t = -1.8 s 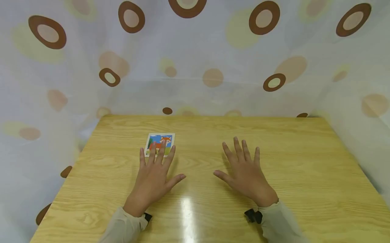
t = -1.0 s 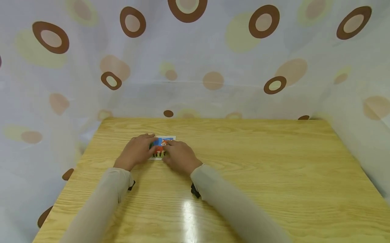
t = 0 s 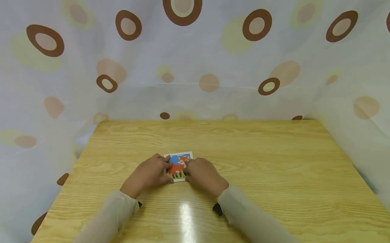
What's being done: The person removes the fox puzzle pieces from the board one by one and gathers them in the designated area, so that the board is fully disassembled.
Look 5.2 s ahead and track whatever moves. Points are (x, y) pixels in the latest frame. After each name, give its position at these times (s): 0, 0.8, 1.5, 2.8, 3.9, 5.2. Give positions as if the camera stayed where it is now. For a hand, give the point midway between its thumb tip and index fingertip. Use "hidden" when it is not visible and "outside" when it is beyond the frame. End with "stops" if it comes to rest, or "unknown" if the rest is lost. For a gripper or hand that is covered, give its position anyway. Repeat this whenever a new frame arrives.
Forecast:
white fox puzzle board: (179, 167) (202, 194) stops
sky and treetop corner puzzle piece: (171, 159) (192, 183) (191, 184) (190, 185) (191, 185) (194, 181)
sky and fox ear puzzle piece: (179, 159) (201, 183) hidden hidden hidden hidden
fox face corner puzzle piece: (186, 158) (210, 183) hidden hidden hidden hidden
left hand: (179, 172) (199, 203) (203, 214) (196, 201) stops
right hand: (191, 175) (212, 201) (199, 184) (200, 186) (197, 181) (198, 176)

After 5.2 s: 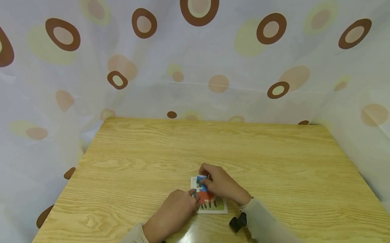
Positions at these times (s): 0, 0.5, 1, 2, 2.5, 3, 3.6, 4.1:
white fox puzzle board: (208, 195) (208, 195) (209, 195) (200, 193) stops
sky and treetop corner puzzle piece: (201, 180) (229, 165) (231, 160) stops
sky and fox ear puzzle piece: hidden (204, 184) (204, 184) (204, 184) (197, 182) (197, 182) (197, 182) (213, 164)
left hand: (203, 201) (204, 202) (200, 197) (193, 195) stops
right hand: (204, 176) (230, 162) (233, 156) (222, 159) (202, 179) (202, 179) (202, 177) (217, 162)

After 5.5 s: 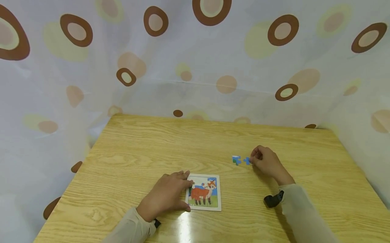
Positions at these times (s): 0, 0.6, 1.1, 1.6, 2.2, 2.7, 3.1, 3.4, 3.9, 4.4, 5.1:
fox face corner puzzle piece: (212, 182) (212, 182) (207, 182) hidden hidden hidden (205, 182) (206, 182) (211, 178) (262, 158) (267, 161)
right hand: (252, 156) (224, 167) (206, 182) (202, 183) (201, 183) (206, 183) (209, 181) (209, 180) (214, 174) (260, 155) (266, 159)

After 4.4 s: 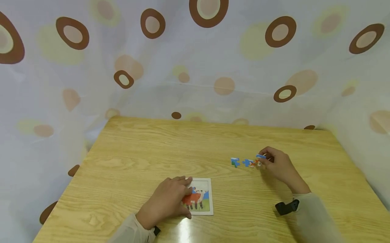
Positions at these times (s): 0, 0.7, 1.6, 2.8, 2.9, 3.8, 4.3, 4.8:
white fox puzzle board: (196, 196) (196, 196) (200, 194) (198, 191) (198, 191) (201, 191) stops
dark green and orange puzzle piece: (189, 195) (189, 195) (189, 195) (190, 191) (190, 190) (206, 185) (237, 172) (237, 174)
left hand: (197, 202) (197, 202) (197, 193) (191, 191) stops
right hand: (259, 157) (266, 161) (223, 168) (196, 185) (195, 184) (208, 181) (237, 172) (238, 171)

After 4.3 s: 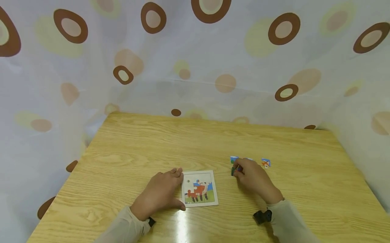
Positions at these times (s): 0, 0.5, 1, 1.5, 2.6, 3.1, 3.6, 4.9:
white fox puzzle board: (199, 188) (199, 188) (199, 188) (194, 189) stops
orange and blue fox back puzzle piece: (199, 187) (199, 187) (199, 187) (199, 187) (193, 187) (193, 186) (212, 171) (251, 173)
right hand: (236, 171) (237, 170) (237, 170) (214, 178) (197, 183) (197, 183) (214, 174) (253, 172)

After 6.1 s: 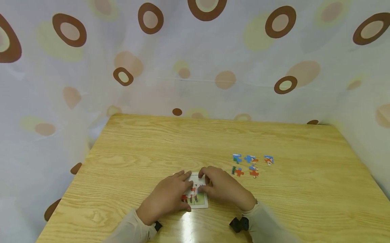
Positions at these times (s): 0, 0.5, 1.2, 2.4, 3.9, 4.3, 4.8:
white fox puzzle board: (192, 190) (192, 190) (192, 190) (192, 189) (194, 183) stops
white and blue fox chest puzzle piece: (199, 189) (199, 190) (200, 188) (268, 173) stops
left hand: (196, 195) (196, 196) (196, 196) (197, 195) (188, 184) stops
right hand: (203, 182) (205, 187) (207, 185) (271, 169) (189, 182) (189, 189) (189, 188)

